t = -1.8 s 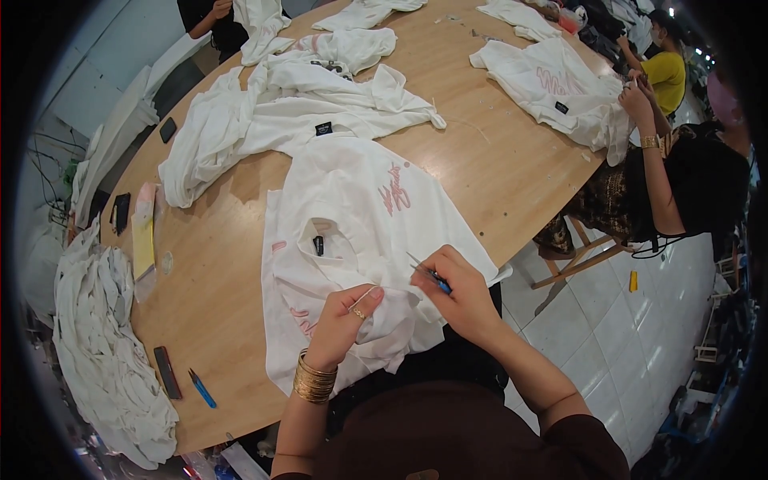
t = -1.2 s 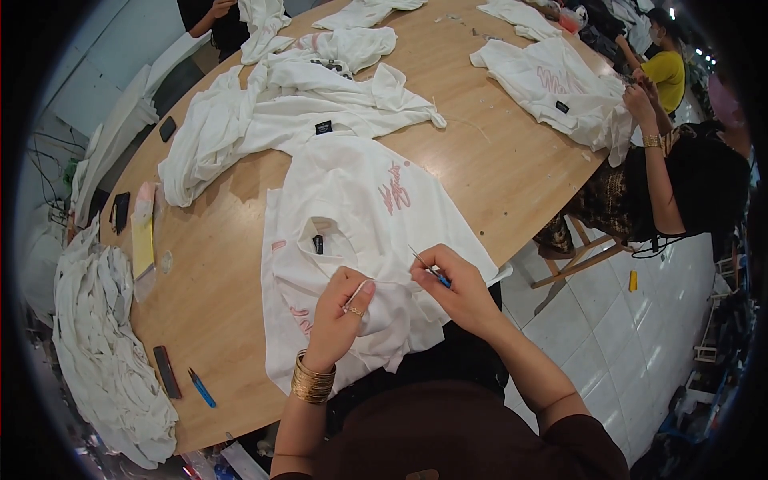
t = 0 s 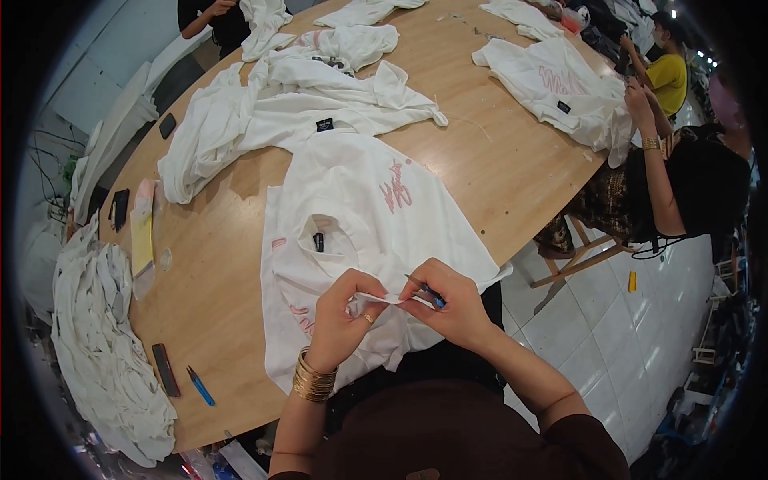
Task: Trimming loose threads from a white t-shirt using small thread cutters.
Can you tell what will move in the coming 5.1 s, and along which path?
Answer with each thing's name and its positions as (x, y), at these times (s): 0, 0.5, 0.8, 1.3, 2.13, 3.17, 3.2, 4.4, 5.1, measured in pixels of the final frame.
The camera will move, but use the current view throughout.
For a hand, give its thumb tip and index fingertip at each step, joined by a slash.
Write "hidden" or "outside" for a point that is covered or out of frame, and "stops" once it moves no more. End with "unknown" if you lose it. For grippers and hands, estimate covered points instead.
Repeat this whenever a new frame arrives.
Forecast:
blue thread cutters: (430, 293) (417, 300) (435, 288) (423, 301) (428, 304) (441, 281) (439, 285) (423, 312) (422, 322)
left hand: (380, 304)/(376, 295) (379, 309)/(368, 306) (385, 314)/(366, 312) (385, 321)/(369, 318) (381, 326)/(360, 324) (360, 333)/(360, 331) (360, 332)/(360, 332) (376, 325)/(380, 317) (375, 327)/(375, 319)
right hand: (405, 304)/(410, 292) (399, 309)/(404, 294) (410, 297)/(413, 293) (404, 313)/(410, 302) (410, 312)/(413, 301) (418, 298)/(420, 294) (416, 301)/(419, 297) (407, 323)/(408, 312) (407, 325)/(405, 312)

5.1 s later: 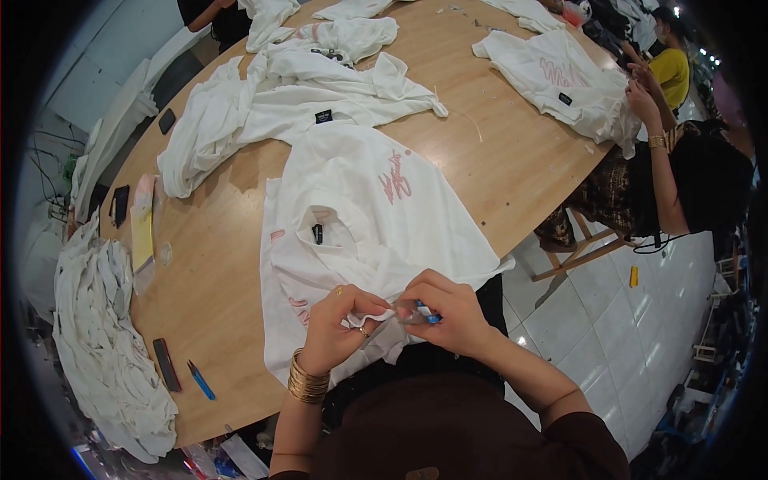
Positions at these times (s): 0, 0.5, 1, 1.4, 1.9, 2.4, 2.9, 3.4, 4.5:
blue thread cutters: (421, 314) (425, 313) (427, 315) (434, 302) (433, 299) (424, 308) (422, 304) (419, 311) (435, 293)
right hand: (406, 317)/(405, 304) (411, 318)/(406, 299) (412, 319)/(406, 304) (415, 313)/(412, 294) (419, 309)/(417, 291) (408, 316)/(403, 301) (409, 318)/(412, 302) (407, 323)/(407, 304) (419, 306)/(414, 289)

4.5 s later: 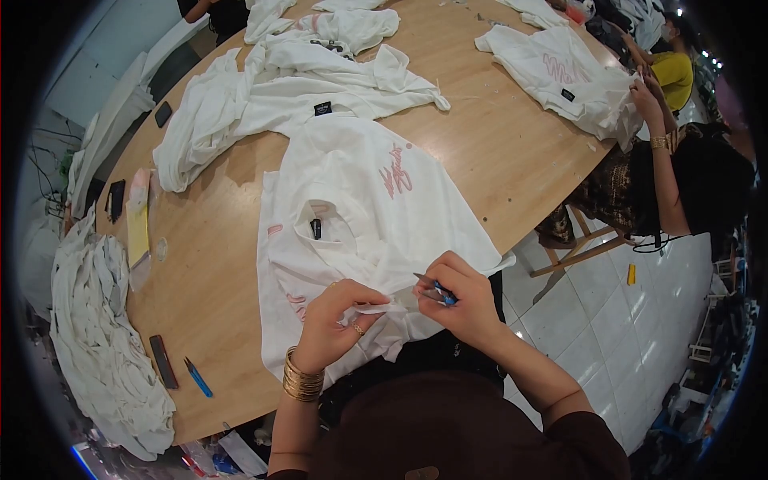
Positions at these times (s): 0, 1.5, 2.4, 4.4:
blue thread cutters: (437, 290) (429, 301) (414, 299) (416, 308)
left hand: (374, 318)/(374, 309) (358, 313)/(362, 308) (365, 312)/(364, 304) unknown
right hand: (420, 304)/(416, 286) (399, 304)/(405, 297) (397, 311)/(393, 295) (404, 311)/(404, 296)

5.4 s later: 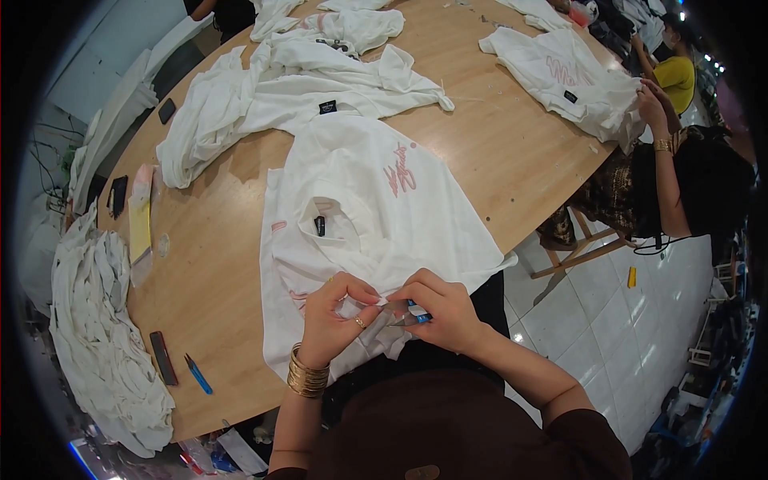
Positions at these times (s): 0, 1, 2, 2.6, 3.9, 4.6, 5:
blue thread cutters: (414, 313) (419, 305) (420, 311) (454, 331) (433, 309) (443, 303) (417, 304)
left hand: (374, 309)/(369, 302) (378, 313)/(372, 307) (377, 310)/(369, 305) (363, 308)/(355, 303) (380, 315)/(387, 298) stops
right hand: (403, 314)/(397, 297) (406, 312)/(407, 297) (402, 310)/(402, 299) (431, 314)/(427, 304) (401, 315)/(404, 304) (412, 304)/(414, 294) (413, 305)/(408, 292)

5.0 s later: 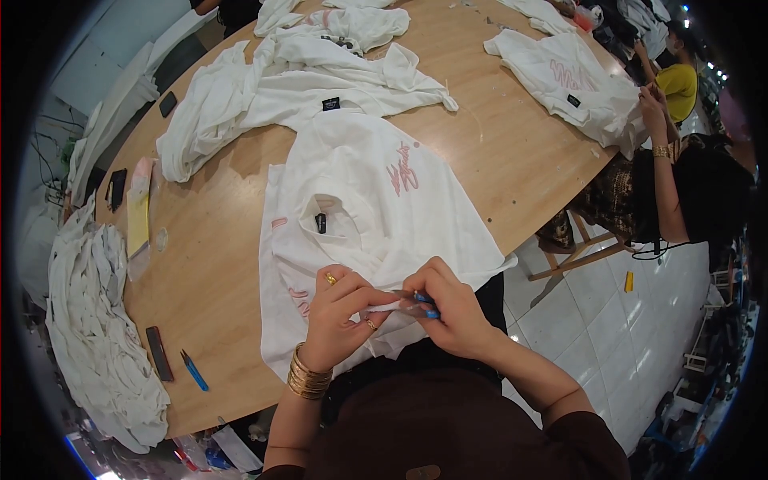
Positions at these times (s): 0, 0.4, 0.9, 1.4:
blue thread cutters: (419, 304) (426, 304) (436, 306) (422, 302)

